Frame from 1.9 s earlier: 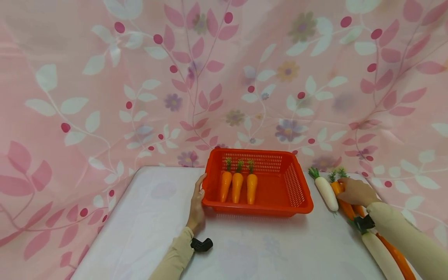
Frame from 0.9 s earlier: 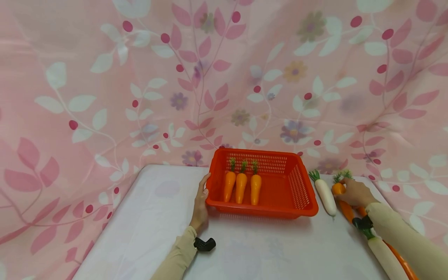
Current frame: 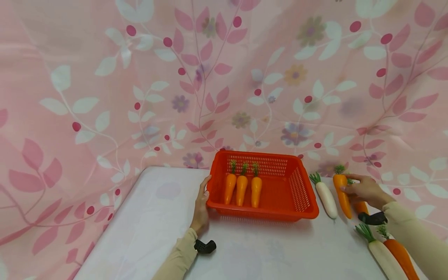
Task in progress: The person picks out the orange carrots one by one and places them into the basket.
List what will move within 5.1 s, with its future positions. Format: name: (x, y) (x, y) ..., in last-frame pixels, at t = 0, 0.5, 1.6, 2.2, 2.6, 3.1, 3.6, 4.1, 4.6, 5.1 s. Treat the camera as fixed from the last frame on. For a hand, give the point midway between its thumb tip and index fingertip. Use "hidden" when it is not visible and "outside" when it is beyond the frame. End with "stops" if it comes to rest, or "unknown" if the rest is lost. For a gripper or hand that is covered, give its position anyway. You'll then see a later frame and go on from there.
slightly curved orange carrot: (342, 194) (337, 184) (309, 178) (294, 179) (283, 181) (272, 186) (267, 190) (264, 190) stops
right hand: (342, 183) (340, 172) (311, 166) (296, 168) (285, 169) (273, 175) (268, 180) (263, 182) stops

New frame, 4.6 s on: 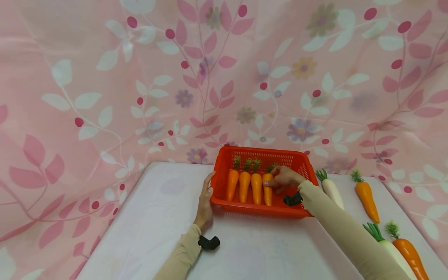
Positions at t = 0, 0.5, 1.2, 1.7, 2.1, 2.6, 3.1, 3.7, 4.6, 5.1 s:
right hand: (267, 180) (266, 180) (266, 181) (266, 181) (265, 181) (287, 166) (335, 167) (364, 192) (363, 189) (371, 190)

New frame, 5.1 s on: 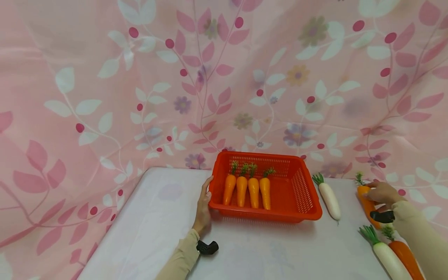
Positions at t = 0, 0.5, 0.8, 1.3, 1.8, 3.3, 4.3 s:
straight orange carrot: (367, 205) (365, 204) (357, 202) (345, 194) (330, 191) (291, 177) (279, 188)
right hand: (366, 192) (369, 192) (362, 190) (349, 182) (333, 178) (296, 165) (280, 176)

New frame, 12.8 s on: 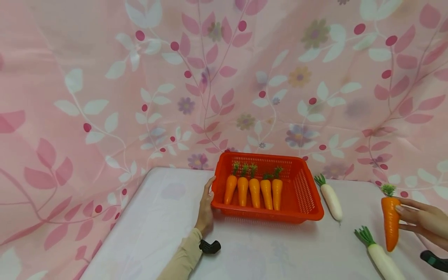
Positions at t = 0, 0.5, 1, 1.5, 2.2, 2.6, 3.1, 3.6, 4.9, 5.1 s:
large dark orange carrot: (391, 221) (359, 200) (334, 183) (308, 180) (294, 180) (291, 183) (290, 189) (289, 193) stops
right hand: (396, 204) (363, 185) (337, 168) (310, 165) (295, 165) (290, 169) (288, 174) (286, 183) (265, 174) (264, 174)

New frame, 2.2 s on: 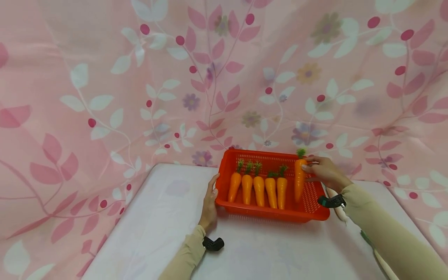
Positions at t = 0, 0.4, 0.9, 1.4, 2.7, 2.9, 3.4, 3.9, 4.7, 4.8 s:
large dark orange carrot: (300, 179) (297, 182) (296, 188) (294, 193) stops
right hand: (301, 164) (295, 168) (294, 173) (291, 182) (270, 172) stops

